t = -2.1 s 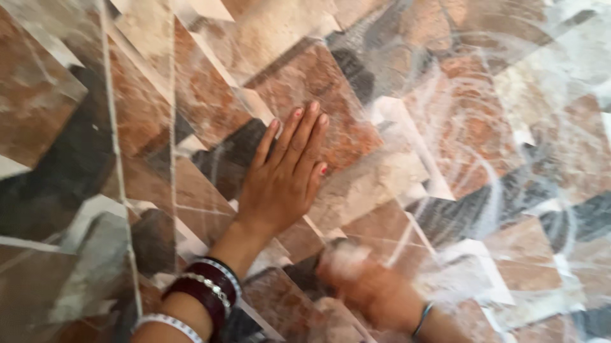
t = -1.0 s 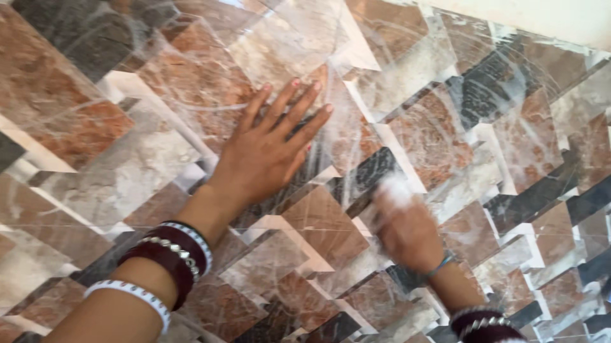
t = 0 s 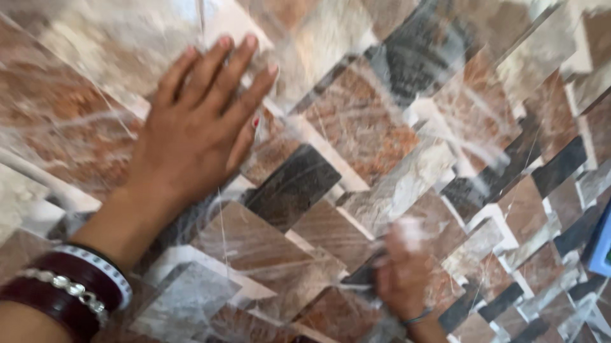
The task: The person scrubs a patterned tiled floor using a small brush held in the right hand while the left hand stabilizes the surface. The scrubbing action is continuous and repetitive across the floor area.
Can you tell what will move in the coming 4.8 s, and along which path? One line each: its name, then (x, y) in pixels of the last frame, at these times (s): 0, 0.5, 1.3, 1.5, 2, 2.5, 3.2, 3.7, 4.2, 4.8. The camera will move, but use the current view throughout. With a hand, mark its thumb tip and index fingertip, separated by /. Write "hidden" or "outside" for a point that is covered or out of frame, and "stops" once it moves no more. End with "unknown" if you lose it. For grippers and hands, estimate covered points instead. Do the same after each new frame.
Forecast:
small soapy green and yellow scrubber: (403, 234) (315, 240) (323, 299) (368, 312) (341, 287) outside (339, 298) (461, 273) (466, 217) (491, 217)
left hand: (253, 126)/(270, 71) (275, 141)/(284, 92) (270, 185)/(287, 150) (269, 184)/(279, 153) (272, 192)/(268, 178) (258, 208)/(263, 177) (333, 183)/(347, 145) (402, 182)/(413, 147) (409, 170)/(417, 132) (369, 134)/(392, 88)
right hand: (379, 255)/(387, 228) (306, 262)/(311, 234) (313, 308)/(337, 285) (366, 307)/(392, 301) (333, 289)/(365, 271) outside/(336, 324) (333, 317)/(355, 291) (458, 272)/(466, 266) (460, 227)/(478, 208) (479, 230)/(487, 206)

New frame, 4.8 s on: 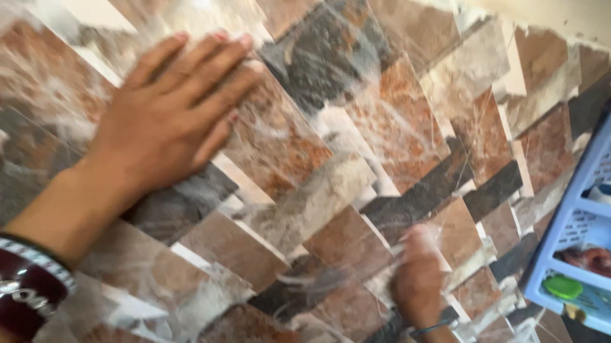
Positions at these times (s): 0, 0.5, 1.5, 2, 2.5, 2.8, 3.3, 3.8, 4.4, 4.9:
small soapy green and yellow scrubber: (418, 240) (250, 123) (244, 237) (237, 28) (388, 30) (513, 23) (588, 45) (559, 141) (472, 147) (460, 166)
left hand: (240, 125)/(265, 70) (204, 83)/(231, 16) (129, 51)/outside (134, 52)/outside (198, 100)/(222, 28) (325, 99)/(351, 44) (376, 108)/(405, 55) (382, 103)/(402, 56) (370, 110)/(393, 66) (340, 146)/(367, 100)
right hand: (405, 254)/(413, 228) (245, 171)/(234, 140) (253, 247)/(229, 234) (223, 75)/(213, 16) (378, 56)/outside (497, 59)/(522, 6) (577, 77)/(599, 44) (546, 155)/(574, 129) (464, 154)/(483, 134) (457, 175)/(470, 149)

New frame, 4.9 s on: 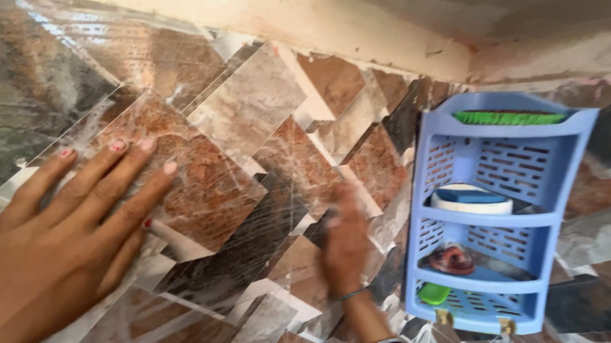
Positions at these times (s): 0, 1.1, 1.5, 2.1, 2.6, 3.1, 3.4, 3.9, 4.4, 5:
small soapy green and yellow scrubber: (338, 208) (391, 245) (209, 283) (295, 257) (246, 332) (342, 327) (344, 269) (364, 286) (262, 287) (284, 275)
left hand: (150, 232)/(168, 167) (129, 304)/(142, 250) (111, 304)/(126, 252) (80, 323)/(93, 267) (72, 324)/(83, 267) (101, 320)/(114, 263) (111, 318)/(128, 262) (154, 311)/(175, 257) (168, 309)/(183, 252) (172, 302)/(188, 248)
right hand: (336, 219)/(343, 187) (382, 254)/(397, 234) (201, 309)/(202, 273) (287, 275)/(293, 241) outside/(238, 340) (344, 324)/(359, 298) (345, 276)/(359, 253) (358, 291)/(374, 266) (269, 297)/(267, 271) (294, 298)/(294, 276)

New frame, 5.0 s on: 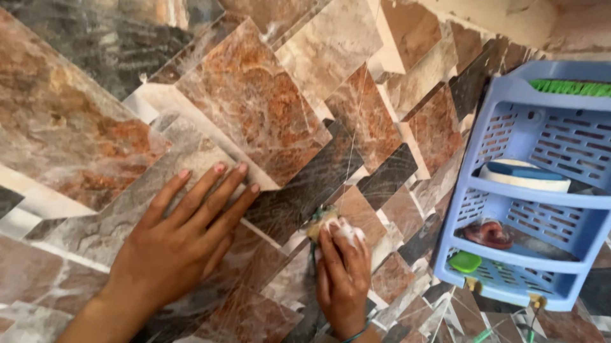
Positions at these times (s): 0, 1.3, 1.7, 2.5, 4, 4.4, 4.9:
small soapy green and yellow scrubber: (327, 229) (326, 238) (305, 245) (257, 316) (390, 161) (463, 83) (439, 182)
left hand: (233, 235)/(252, 188) (236, 238)/(252, 192) (235, 240)/(249, 194) (227, 249)/(243, 201) (361, 164)/(385, 120) (366, 162)/(388, 123) (370, 167)/(393, 129)
right hand: (334, 250)/(336, 231) (333, 252)/(327, 245) (312, 262)/(304, 254) (272, 328)/(256, 320) (407, 177)/(399, 155) (468, 92)/(476, 67) (448, 175)/(453, 162)

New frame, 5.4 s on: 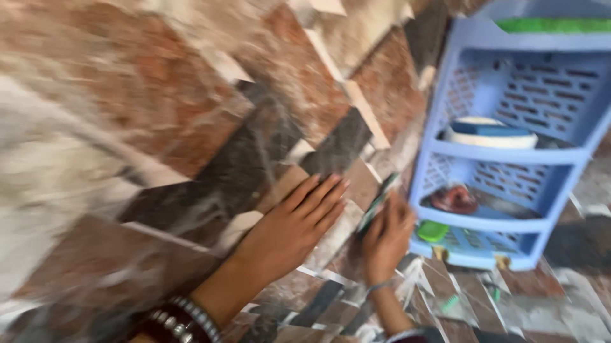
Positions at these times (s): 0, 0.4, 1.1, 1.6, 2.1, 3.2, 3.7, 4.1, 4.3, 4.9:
small soapy green and yellow scrubber: (378, 204) (376, 253) (375, 187) (387, 250) (358, 263) (301, 299) outside outside outside outside
left hand: (317, 233)/(340, 193) (311, 250)/(335, 217) (317, 258)/(336, 219) (319, 258)/(337, 221) (312, 246)/(335, 217) outside/(82, 293) outside outside outside unknown
right hand: (381, 211)/(391, 190) (382, 252)/(390, 241) (376, 208)/(383, 182) (395, 248)/(397, 239) (362, 270)/(367, 254) (302, 295)/(315, 273) outside outside outside outside

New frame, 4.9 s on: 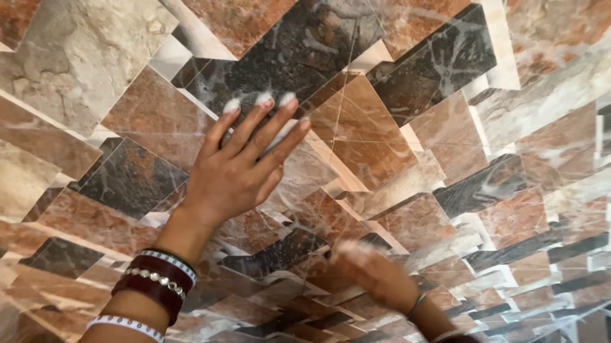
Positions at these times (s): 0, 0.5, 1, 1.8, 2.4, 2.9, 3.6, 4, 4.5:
small soapy green and yellow scrubber: (349, 252) (455, 109) (365, 234) (489, 161) (403, 248) (324, 195) (395, 155) (452, 194) (370, 212)
left hand: (285, 166)/(308, 125) (321, 152)/(352, 117) (335, 163)/(368, 125) (333, 177)/(363, 135) (304, 155)/(334, 115) (301, 113)/(336, 51) (401, 76)/(462, 6) (439, 70)/outside (443, 69)/outside
right hand: (365, 262)/(340, 246) (451, 150)/(463, 112) (374, 239)/(360, 226) (484, 184)/(481, 166) (428, 261)/(392, 253) (323, 195)/(320, 173) (382, 162)/(390, 144) (466, 219)/(445, 204) (375, 231)/(364, 216)

